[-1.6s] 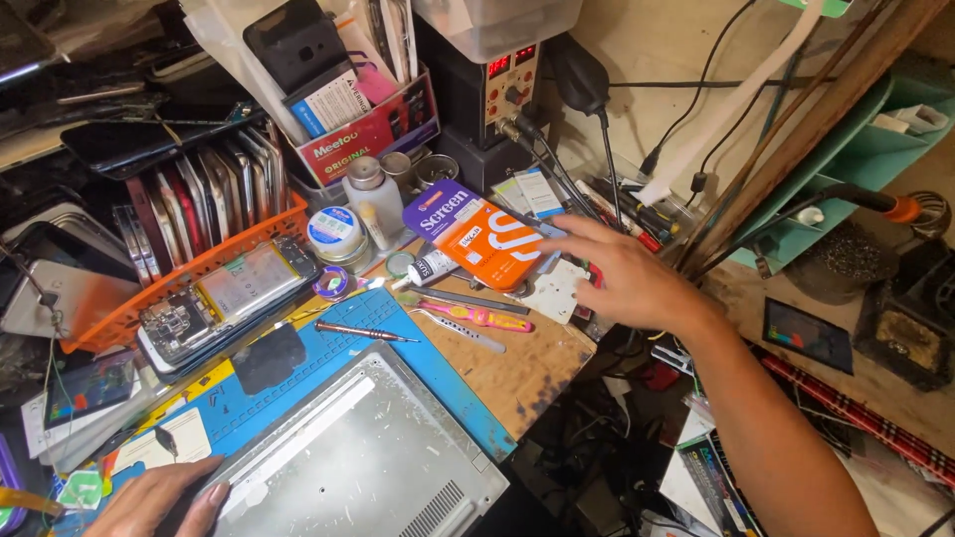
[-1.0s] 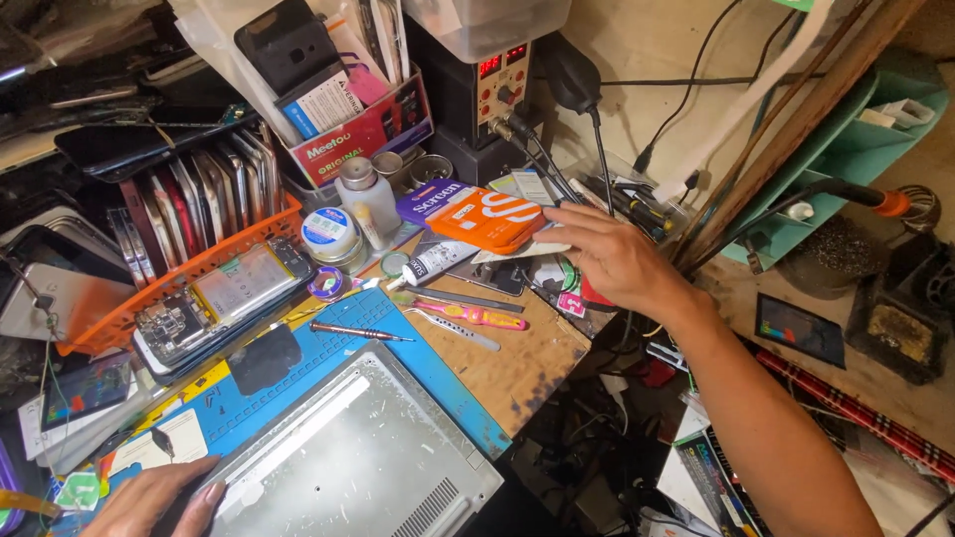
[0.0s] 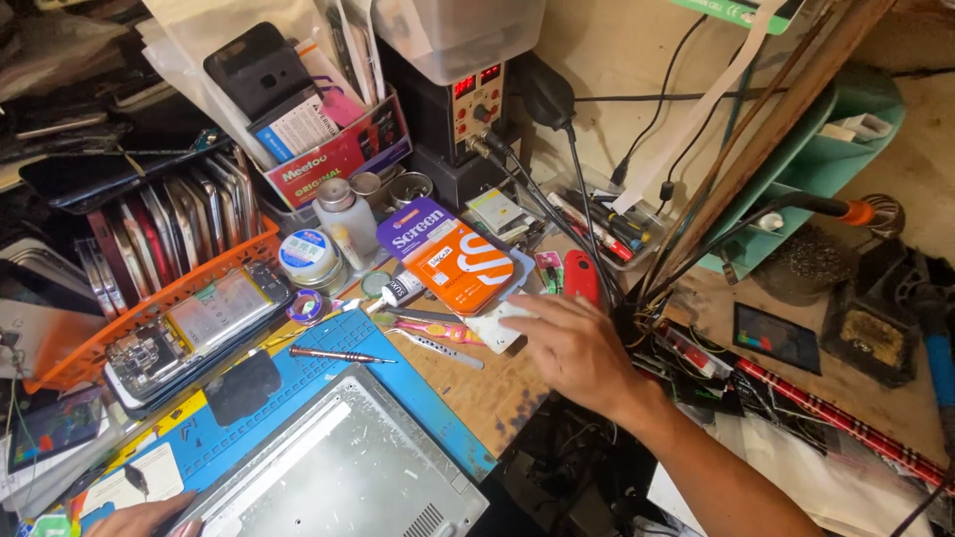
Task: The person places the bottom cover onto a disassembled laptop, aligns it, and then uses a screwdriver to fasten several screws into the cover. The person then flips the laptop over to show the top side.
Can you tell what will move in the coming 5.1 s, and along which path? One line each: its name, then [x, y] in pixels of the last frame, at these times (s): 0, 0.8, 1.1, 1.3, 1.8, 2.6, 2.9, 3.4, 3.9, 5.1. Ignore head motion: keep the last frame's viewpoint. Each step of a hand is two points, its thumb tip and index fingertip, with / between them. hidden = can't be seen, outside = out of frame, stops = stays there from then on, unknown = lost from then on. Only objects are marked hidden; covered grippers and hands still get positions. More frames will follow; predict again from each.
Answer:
thin silver screwdriver: hidden hidden hidden hidden hidden hidden hidden [414, 294] [400, 272] [245, 388]
scratched silver laptop: [343, 474] [343, 474] [343, 474] [343, 474] [343, 474] [343, 474] [343, 474] [343, 474] [343, 474] outside
left hand: [210, 519]/[197, 492] [167, 449]/[160, 426] [182, 451]/[173, 425] [175, 444]/[168, 421] [209, 484]/[198, 461] [214, 503]/[213, 479] [210, 509]/[211, 482] [210, 506]/[210, 479] [206, 505]/[203, 479] [209, 532]/[190, 487]
right hand: [538, 330]/[505, 314] [605, 221]/[608, 199] [601, 233]/[601, 209] [607, 211]/[604, 193] [607, 229]/[604, 211] [588, 187]/[580, 192] [466, 262]/[455, 252] [436, 300]/[445, 305] [389, 286]/[390, 278] [223, 399]/[217, 398]

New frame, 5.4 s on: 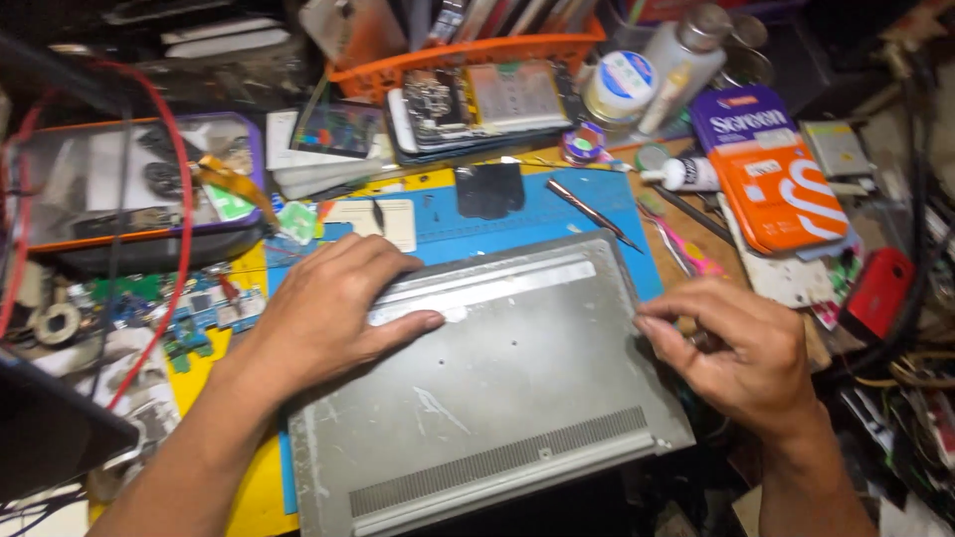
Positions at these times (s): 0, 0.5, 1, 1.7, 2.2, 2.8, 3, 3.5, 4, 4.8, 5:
thin silver screwdriver: [683, 331] [751, 521] [723, 508] [766, 449] [749, 446] [744, 450] [738, 454] [729, 455] [725, 454] [734, 460] [729, 467]
right hand: [642, 322]/[644, 311] [680, 456]/[684, 442] [678, 452]/[677, 441] [764, 439]/[746, 420] [738, 433]/[726, 415] [731, 446]/[717, 416] [728, 455]/[730, 401] [745, 469]/[740, 416] [729, 471]/[722, 427] [725, 470]/[747, 445] [727, 475]/[708, 450]

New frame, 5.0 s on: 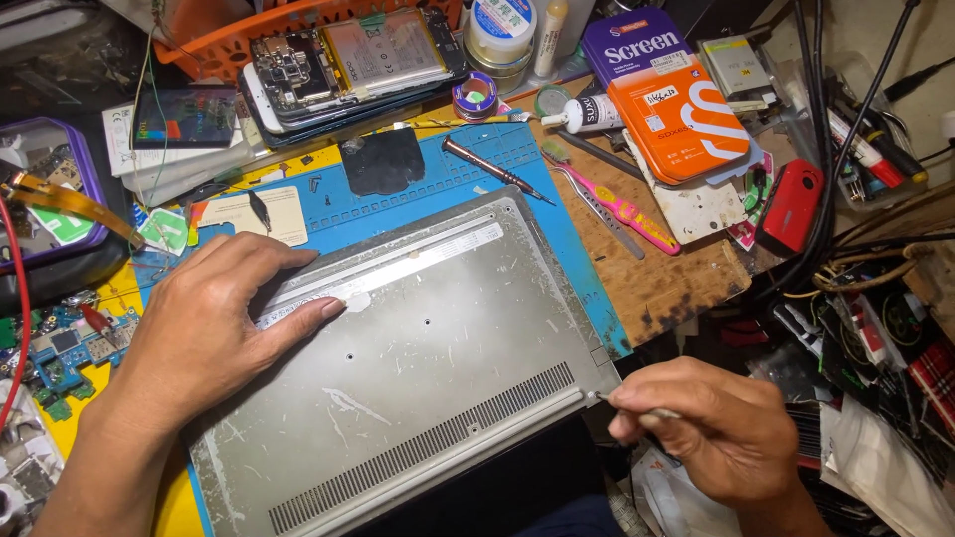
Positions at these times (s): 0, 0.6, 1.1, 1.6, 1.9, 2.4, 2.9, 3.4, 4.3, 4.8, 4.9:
thin silver screwdriver: [645, 407] [652, 399] [645, 400] [645, 395] [669, 385] [349, 211] [289, 292] outside outside outside outside
right hand: [643, 415]/[625, 393] [638, 410]/[665, 396] [627, 409]/[646, 394] [629, 399]/[626, 378] [657, 389]/[642, 365] [355, 216]/[339, 203] [285, 287]/[292, 285] outside outside outside outside

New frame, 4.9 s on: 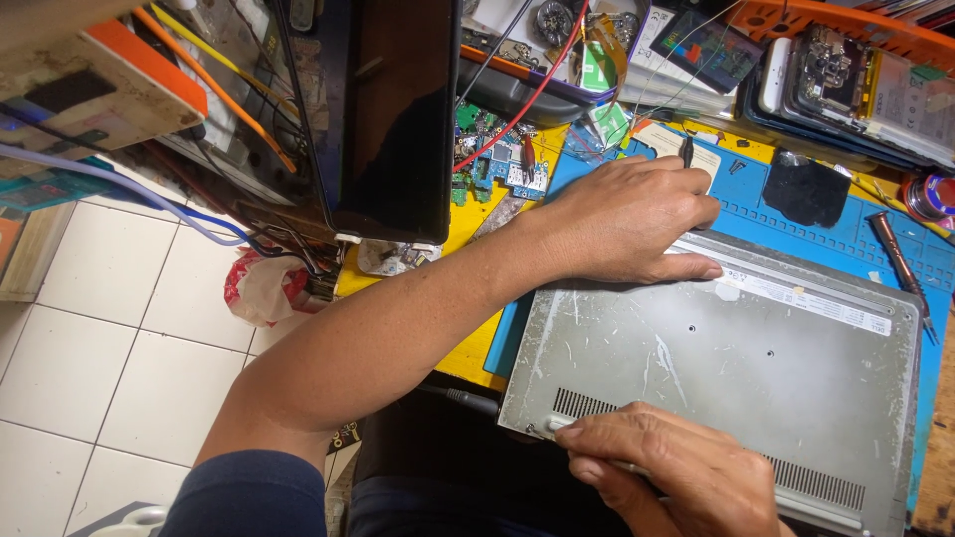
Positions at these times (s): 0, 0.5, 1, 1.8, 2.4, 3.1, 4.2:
thin silver screwdriver: [604, 459] [562, 448] [568, 453] [566, 473] [571, 470] [601, 468] [828, 159]
left hand: [716, 275]/[689, 231] [716, 275]/[689, 231] [716, 275]/[691, 230] [716, 275]/[689, 229] [717, 276]/[692, 230] [713, 273]/[692, 229] [733, 304]/[746, 265]
right hand: [574, 450]/[566, 440] [550, 468]/[549, 426] [537, 454]/[563, 452] [547, 470]/[537, 453] [550, 466]/[539, 444] [564, 449]/[585, 442] [827, 171]/[825, 165]

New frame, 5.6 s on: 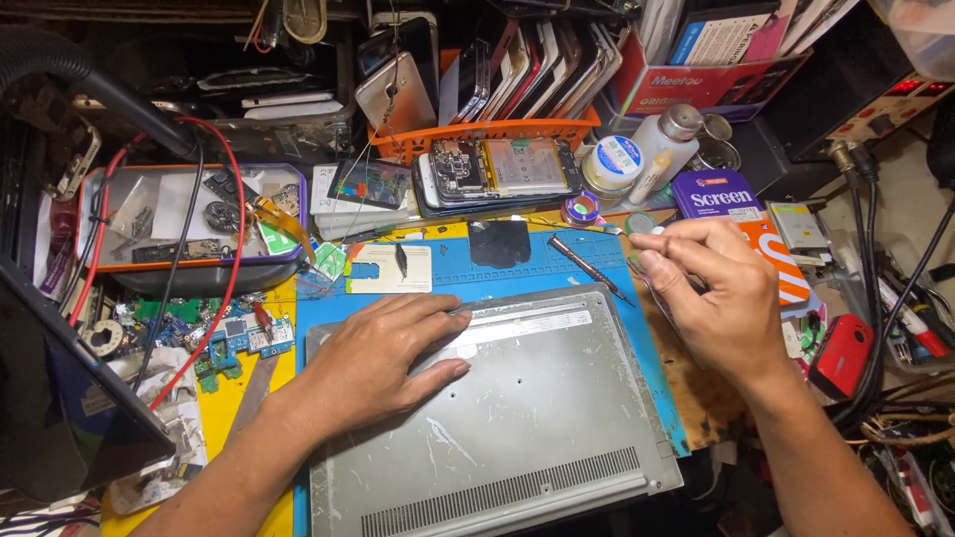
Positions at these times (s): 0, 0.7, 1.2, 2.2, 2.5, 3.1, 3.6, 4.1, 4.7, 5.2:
thin silver screwdriver: [651, 286] [643, 278] [631, 279] [630, 284] [630, 282] [634, 276] [632, 274] [642, 280] [631, 282] [630, 284]
right hand: [652, 256]/[638, 238] [637, 277]/[634, 267] [634, 281]/[647, 228] [640, 271]/[632, 247] [636, 266]/[640, 264] [626, 275]/[642, 278] [626, 266]/[650, 275] [630, 288]/[626, 279] [629, 283]/[624, 265] [624, 274]/[638, 284]

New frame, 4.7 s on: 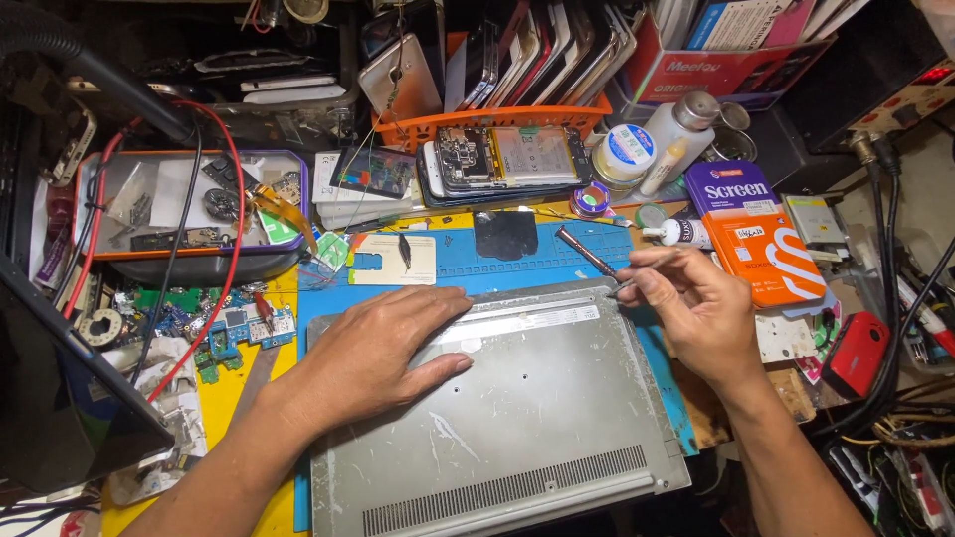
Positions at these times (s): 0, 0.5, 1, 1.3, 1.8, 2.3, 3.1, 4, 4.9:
thin silver screwdriver: [642, 276] [640, 278] [650, 279] [627, 275] [582, 266] [459, 204] [442, 230] [333, 338] [329, 306]
left hand: [465, 362]/[467, 303] [463, 363]/[460, 303] [418, 322]/[377, 315] [398, 313]/[366, 320] [372, 316]/[335, 318] [323, 314]/[325, 324] [305, 336]/[310, 328] [311, 328]/[321, 320] [312, 334]/[322, 316]
right hand: [640, 277]/[635, 258] [634, 268]/[649, 278] [634, 282]/[641, 271] [632, 270]/[659, 304] [588, 265]/[600, 276] [467, 225]/[474, 229] [448, 241]/[447, 232] [344, 337]/[328, 334] [326, 309]/[317, 300]

